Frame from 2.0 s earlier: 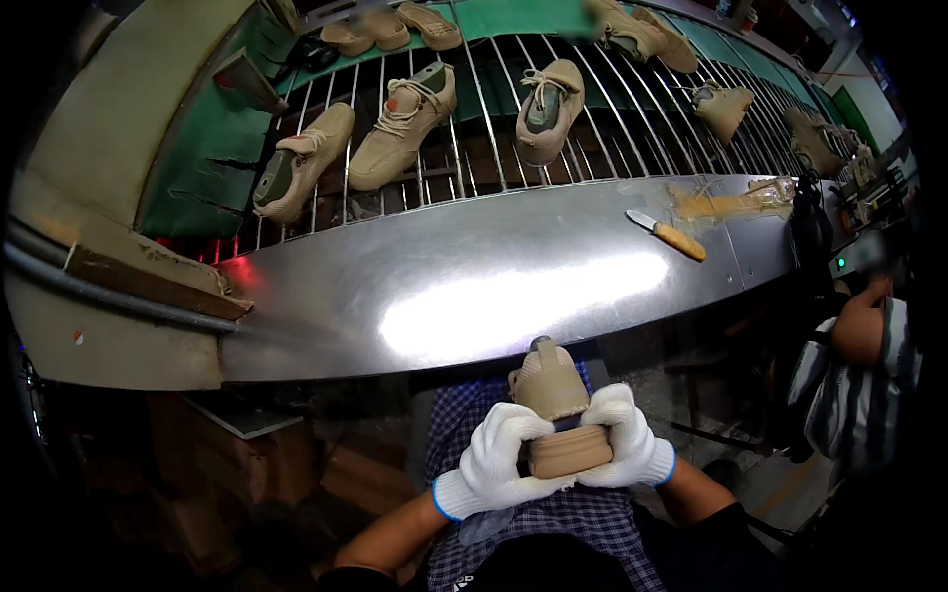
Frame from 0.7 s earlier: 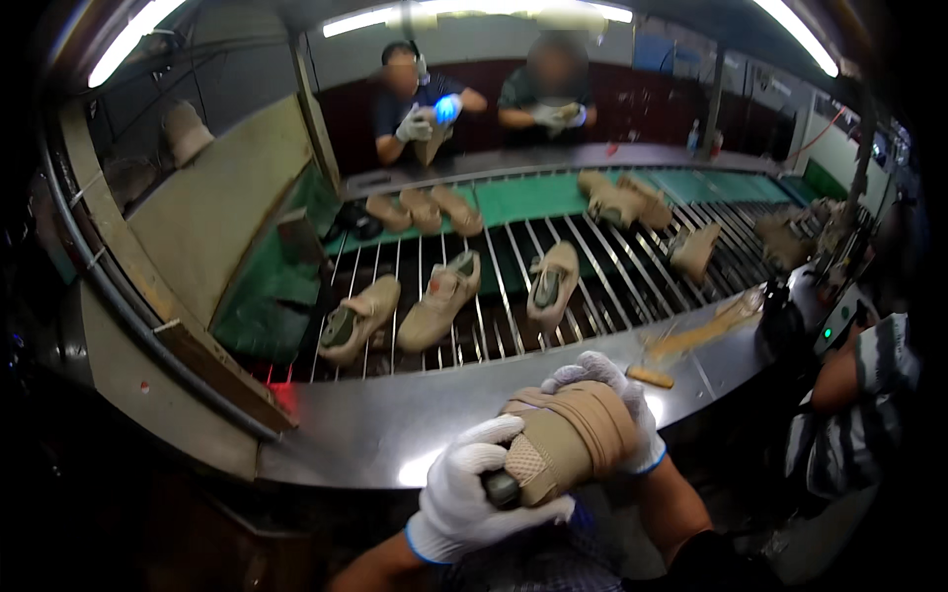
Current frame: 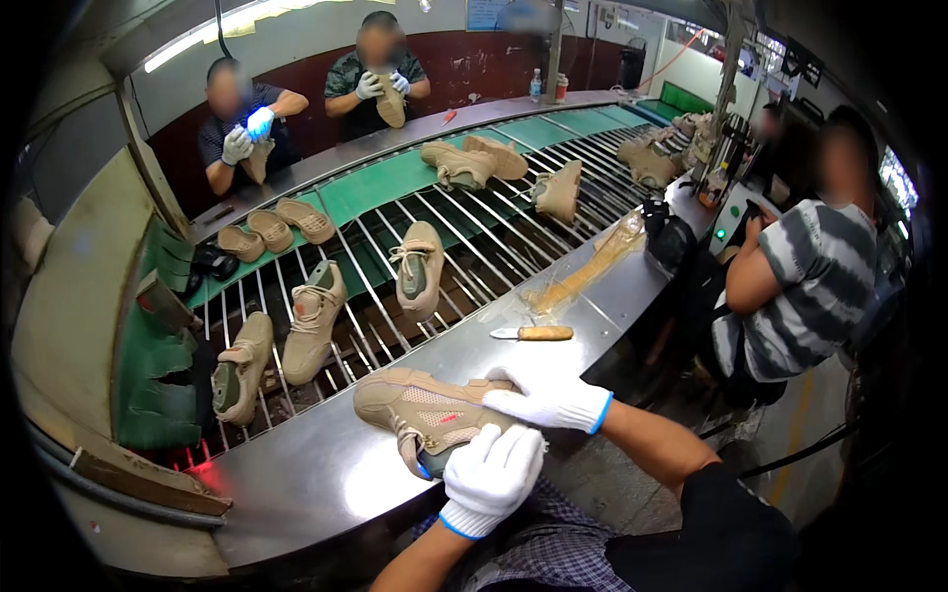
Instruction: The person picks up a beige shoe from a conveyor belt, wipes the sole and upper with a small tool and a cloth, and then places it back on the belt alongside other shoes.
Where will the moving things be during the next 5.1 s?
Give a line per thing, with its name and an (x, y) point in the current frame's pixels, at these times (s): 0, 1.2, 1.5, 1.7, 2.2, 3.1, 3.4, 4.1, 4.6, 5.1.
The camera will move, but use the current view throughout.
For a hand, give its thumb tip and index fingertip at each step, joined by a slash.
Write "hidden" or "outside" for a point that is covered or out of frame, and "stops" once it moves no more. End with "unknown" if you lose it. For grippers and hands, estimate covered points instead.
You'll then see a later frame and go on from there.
beige sneaker with sole: (437, 417) (415, 403) (403, 396) (405, 403) (424, 445) (431, 435) (424, 434) (418, 418) (380, 420) (386, 415)
knife with yellow wooden handle: (533, 333) (474, 377) (432, 344) (409, 423) (466, 418) (467, 417) (462, 416) (489, 416) (409, 495) (387, 414)
left hand: (528, 449)/(523, 430) (434, 429)/(382, 387) (433, 417)/(375, 371) (406, 431)/(371, 379) (394, 450)/(388, 413) (448, 439)/(417, 387) (432, 430)/(412, 384) (419, 392)/(394, 376) (337, 446)/(318, 422) (405, 478)/(341, 420)
right hand: (488, 398)/(493, 379) (485, 389)/(500, 377) (436, 358)/(449, 351) (429, 439)/(435, 428) (479, 442)/(478, 415) (483, 433)/(490, 442) (470, 434)/(486, 419) (462, 425)/(466, 427) (416, 500)/(395, 472) (408, 420)/(426, 401)

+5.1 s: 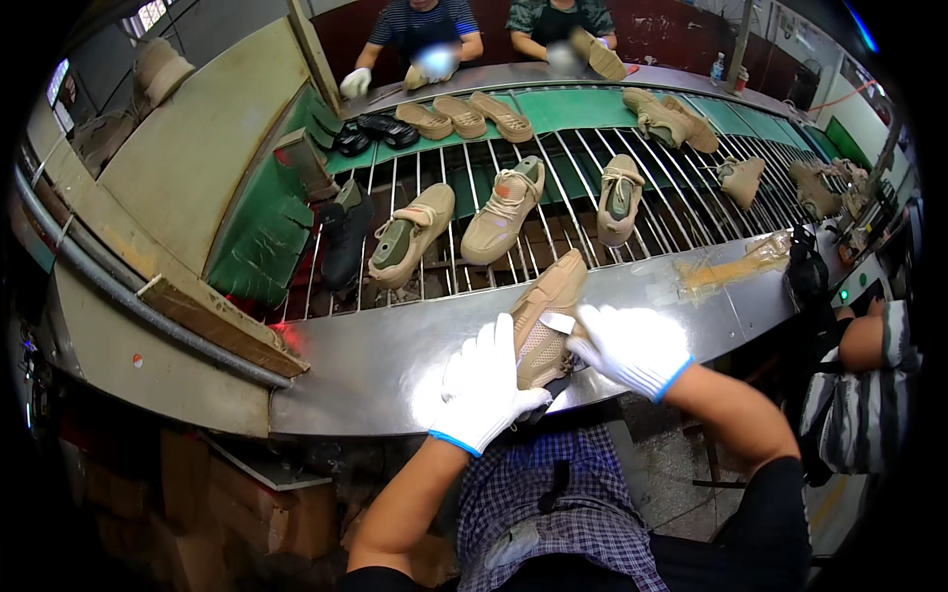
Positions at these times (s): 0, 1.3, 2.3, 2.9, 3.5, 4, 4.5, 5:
beige sneaker with sole: (542, 329) (532, 337) (516, 348) (494, 295) (633, 298) (596, 377) (655, 276) (721, 206)
knife with yellow wooden handle: (570, 326) (577, 346) hidden (633, 329) stops
left hand: (540, 397)/(502, 318) (518, 383)/(486, 314) (497, 429)/(448, 384) (492, 323)/(423, 277) (664, 361)/(669, 298) (615, 443)/(644, 414) (447, 386)/(422, 350) (400, 350)/(370, 323)
right hand: (575, 340)/(595, 326) (582, 361)/(585, 347) (620, 320)/(619, 273) (523, 201)/(485, 194) (678, 283)/(678, 251) (650, 370)/(629, 361) (709, 288)/(668, 277) (627, 194)/(635, 153)

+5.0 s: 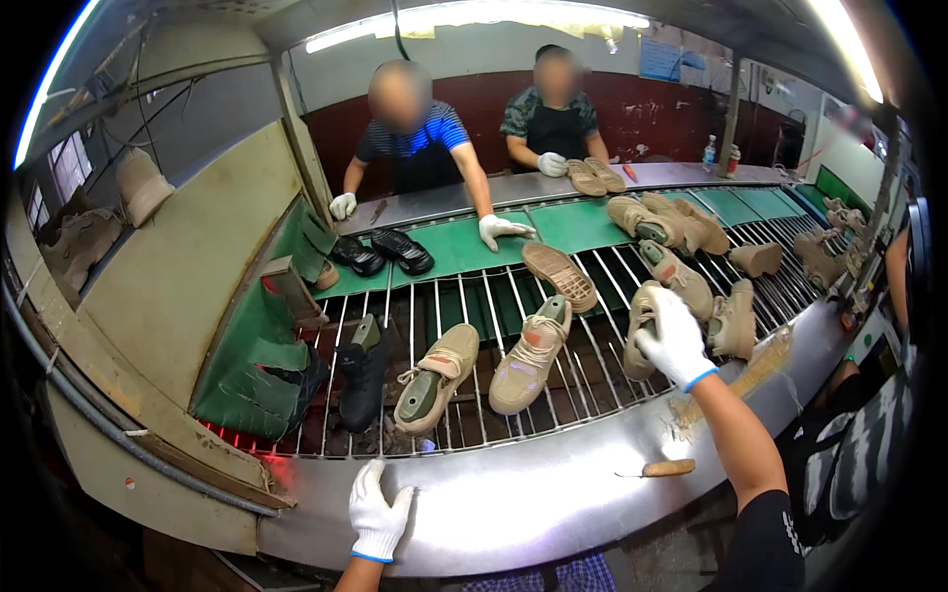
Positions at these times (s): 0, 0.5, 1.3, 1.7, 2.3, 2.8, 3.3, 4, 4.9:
beige rubber sole: (558, 275) (561, 270) (555, 451) (555, 451) (550, 434) (530, 462) (463, 514) (460, 512) (453, 513)
black rubber sole: (401, 250) (401, 250) (401, 250) (382, 273) (379, 378) (333, 492) stops
left hand: (409, 492)/(377, 466) (404, 478)/(377, 456) (371, 377)/(348, 349) (384, 311)/(380, 313) (388, 457)/(354, 425) (427, 565)/(390, 543) (452, 523)/(426, 500) (452, 522)/(436, 505) (441, 521)/(428, 508)
right hand: (644, 331)/(654, 287) (587, 311)/(593, 293) (566, 546)/(573, 520) (570, 528)/(569, 518) (548, 528)/(565, 497) (513, 546)/(527, 532) (633, 379)/(669, 346) (539, 315)/(590, 295) (424, 421)/(435, 372)

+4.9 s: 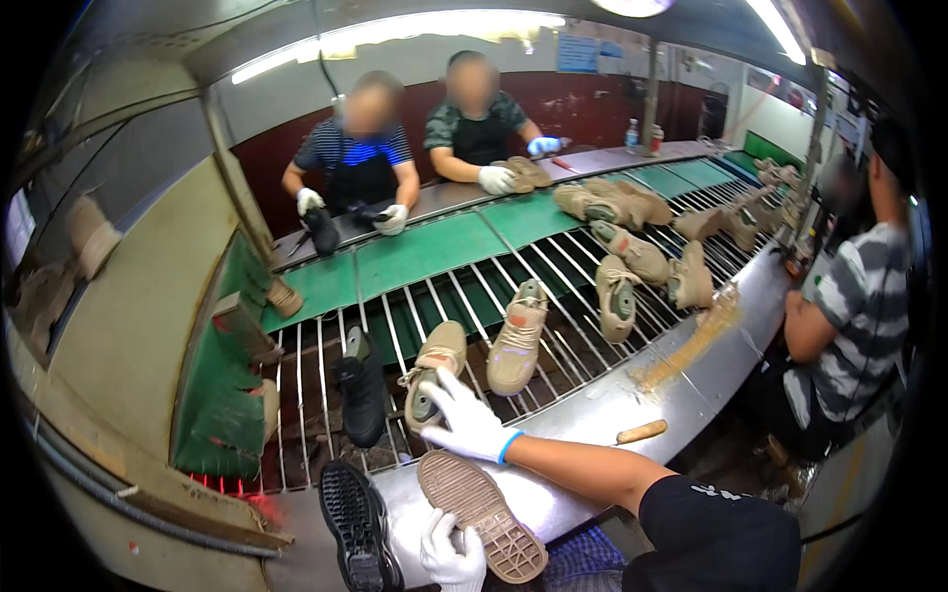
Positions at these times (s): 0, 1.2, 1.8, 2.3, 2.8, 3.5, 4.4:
beige rubber sole: (481, 515) (482, 510) (477, 512) (468, 496) (535, 538) (561, 547) (548, 528)
beige laced shoe upper: (517, 337) (537, 329) (594, 391) (609, 559) (623, 538) (594, 574) (596, 563)
left hand: (471, 527)/(455, 517) (462, 520)/(448, 509) (466, 520)/(446, 509) (433, 453)/(406, 445) (514, 493)/(509, 470) (580, 581)/(559, 523) (583, 556)/(557, 499)
right hand: (426, 433)/(425, 383) (504, 359)/(547, 351) (643, 393)/(654, 324) (598, 527)/(613, 473) (650, 495)/(605, 509) (607, 543)/(573, 553) (607, 521)/(568, 545)

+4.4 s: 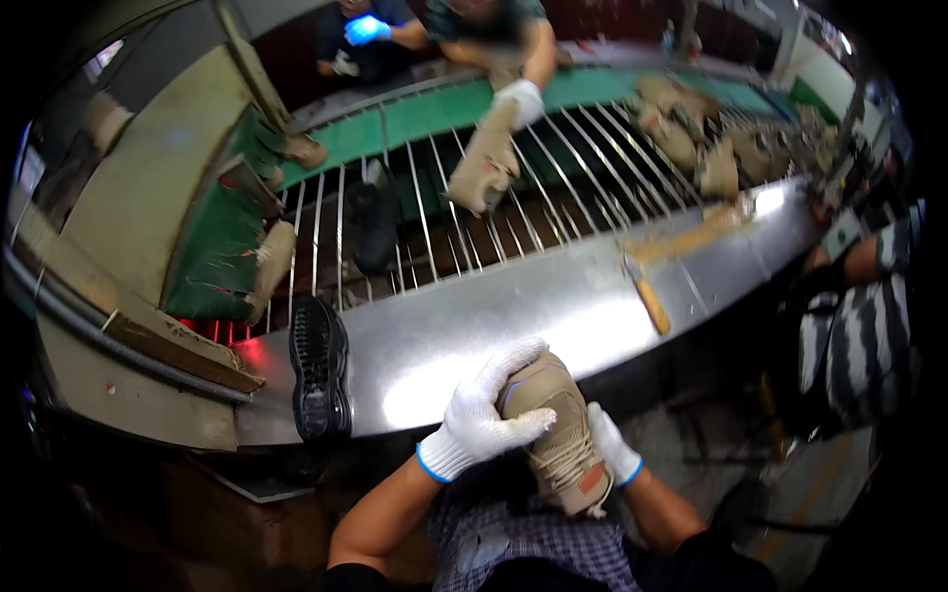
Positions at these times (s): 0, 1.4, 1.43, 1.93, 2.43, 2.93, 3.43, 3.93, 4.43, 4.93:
knife with yellow wooden handle: (647, 296) (647, 296) (647, 296) (647, 296) (647, 296) (647, 296) (647, 296) (647, 296) (647, 296) (591, 374)
beige rubber sole: (521, 388) (524, 425) (525, 426) (528, 435) (515, 426) (504, 418) (513, 422) (508, 422) (501, 436) (490, 409)
beige laced shoe upper: (560, 434) (550, 475) (551, 476) (543, 484) (474, 452) (502, 478) (502, 474) (488, 472) (486, 489) (479, 469)
left hand: (548, 421)/(529, 344) (519, 472)/(518, 405) (518, 468)/(518, 405) (513, 473)/(516, 402) (452, 422)/(412, 365) (444, 382)/(473, 385) (464, 371)/(480, 382) (460, 370)/(480, 384) (454, 458)/(461, 382) (445, 444)/(469, 384)
right hand: (588, 400)/(545, 420) (566, 433)/(555, 373) (565, 433)/(555, 374) (575, 437)/(551, 381) (495, 392)/(481, 374) (532, 438)/(515, 406) (522, 442)/(512, 392) (532, 481)/(505, 429) (550, 395)/(548, 343) (601, 387)/(593, 373)

